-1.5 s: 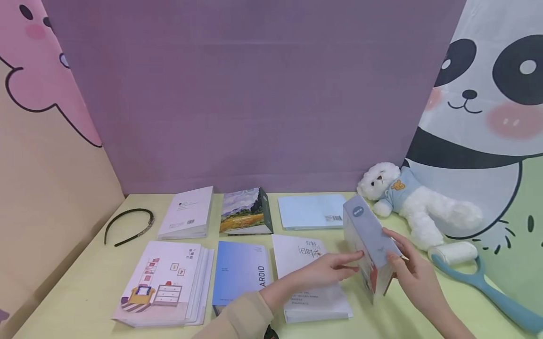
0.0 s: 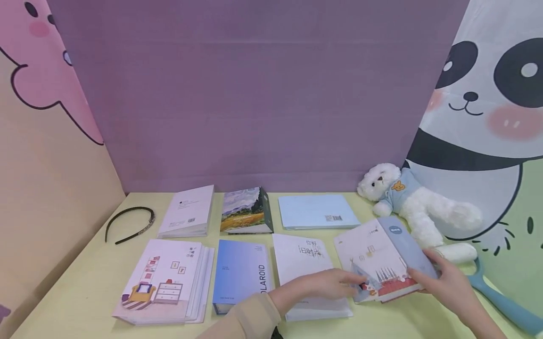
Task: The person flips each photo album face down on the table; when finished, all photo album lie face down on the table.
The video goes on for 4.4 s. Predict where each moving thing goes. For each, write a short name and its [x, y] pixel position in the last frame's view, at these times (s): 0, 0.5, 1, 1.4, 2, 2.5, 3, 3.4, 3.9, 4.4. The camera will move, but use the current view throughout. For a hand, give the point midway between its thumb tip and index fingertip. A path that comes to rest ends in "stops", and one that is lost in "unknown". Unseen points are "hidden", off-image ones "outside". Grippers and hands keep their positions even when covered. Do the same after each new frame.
left hand: [371, 280] [369, 284] [371, 287] [370, 284] [370, 284] [370, 285] [371, 286] [371, 286] [354, 266] [315, 250]
right hand: [418, 255] [417, 262] [415, 272] [407, 267] [404, 266] [404, 265] [405, 266] [405, 266] [393, 253] [354, 246]

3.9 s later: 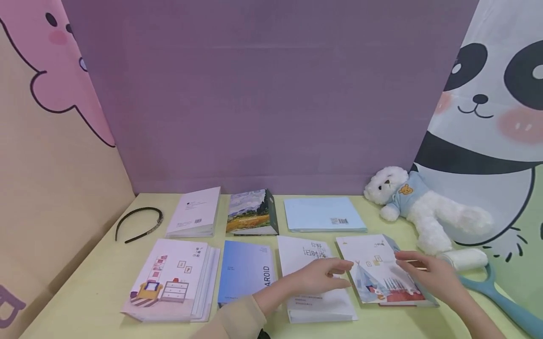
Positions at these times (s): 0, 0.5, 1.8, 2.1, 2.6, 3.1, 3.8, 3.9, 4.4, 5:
white photo album with black lettering: [316, 278] [316, 278] [315, 277] [315, 278] [314, 278] [312, 271] [299, 265] [298, 265] [296, 262] [303, 259]
left hand: [359, 269] [320, 253] [293, 259] [292, 263] [291, 262] [290, 253] [284, 238] [283, 236] [283, 227] [296, 234]
right hand: [399, 257] [359, 249] [324, 273] [325, 271] [327, 270] [325, 263] [313, 254] [311, 253] [310, 244] [318, 241]

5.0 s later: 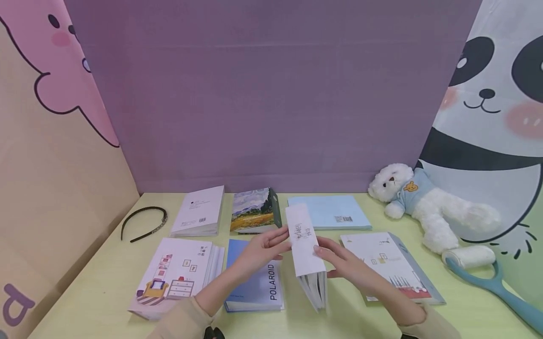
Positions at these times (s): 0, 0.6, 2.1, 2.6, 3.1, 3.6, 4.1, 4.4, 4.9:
white photo album with black lettering: [308, 257] [324, 256] [318, 267] stops
left hand: [301, 232] [316, 244] [310, 267] [312, 272] [312, 273] [313, 274] [310, 267] [297, 262] [262, 249]
right hand: [322, 239] [339, 234] [348, 256] [346, 260] [346, 259] [346, 258] [346, 256] [335, 247] [300, 251]

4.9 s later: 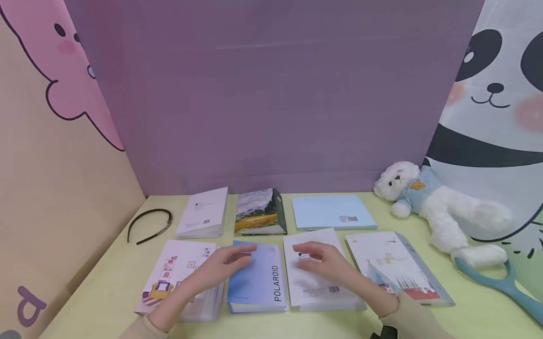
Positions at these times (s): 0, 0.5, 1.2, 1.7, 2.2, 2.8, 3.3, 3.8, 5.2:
blue Polaroid photo album: [257, 275] [257, 275] [256, 275] [253, 274] [251, 273] [241, 274] [239, 268] [235, 267] [257, 260]
pink photo album with room illustration: [182, 279] [182, 279] [182, 279] [182, 279] [182, 279] [169, 279] stops
left hand: [265, 250] [243, 248] [245, 263] [243, 262] [240, 262] [232, 263] [234, 248] [233, 246] [255, 249]
right hand: [304, 252] [282, 265] [279, 272] [276, 273] unknown

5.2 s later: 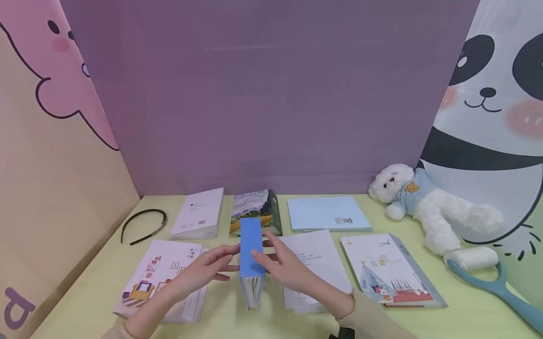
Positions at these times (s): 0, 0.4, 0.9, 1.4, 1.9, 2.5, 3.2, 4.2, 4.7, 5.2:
blue Polaroid photo album: [252, 261] [259, 267] [251, 271] [244, 272] stops
left hand: [250, 250] [258, 265] [245, 264] [238, 264] [237, 267] unknown
right hand: [266, 237] [276, 243] [276, 255] [272, 264] [271, 266] [272, 265] [262, 249] [214, 265] [204, 276] [203, 277]

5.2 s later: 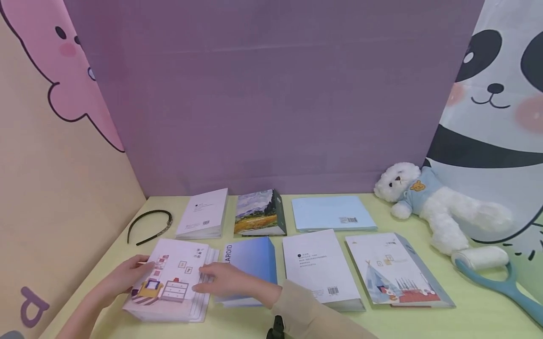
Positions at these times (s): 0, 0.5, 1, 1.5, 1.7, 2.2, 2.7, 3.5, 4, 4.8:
pink photo album with room illustration: [171, 280] [170, 270] [172, 262] [180, 260] [186, 259] [191, 260] [197, 262] [181, 272] [177, 275] hidden
left hand: [169, 258] [167, 242] [171, 233] [183, 239] [191, 247] [200, 253] [202, 252] [194, 263] [193, 268] unknown
right hand: [208, 276] [202, 269] [194, 259] [201, 241] [205, 236] [214, 235] [221, 240] [212, 269] [205, 275] unknown

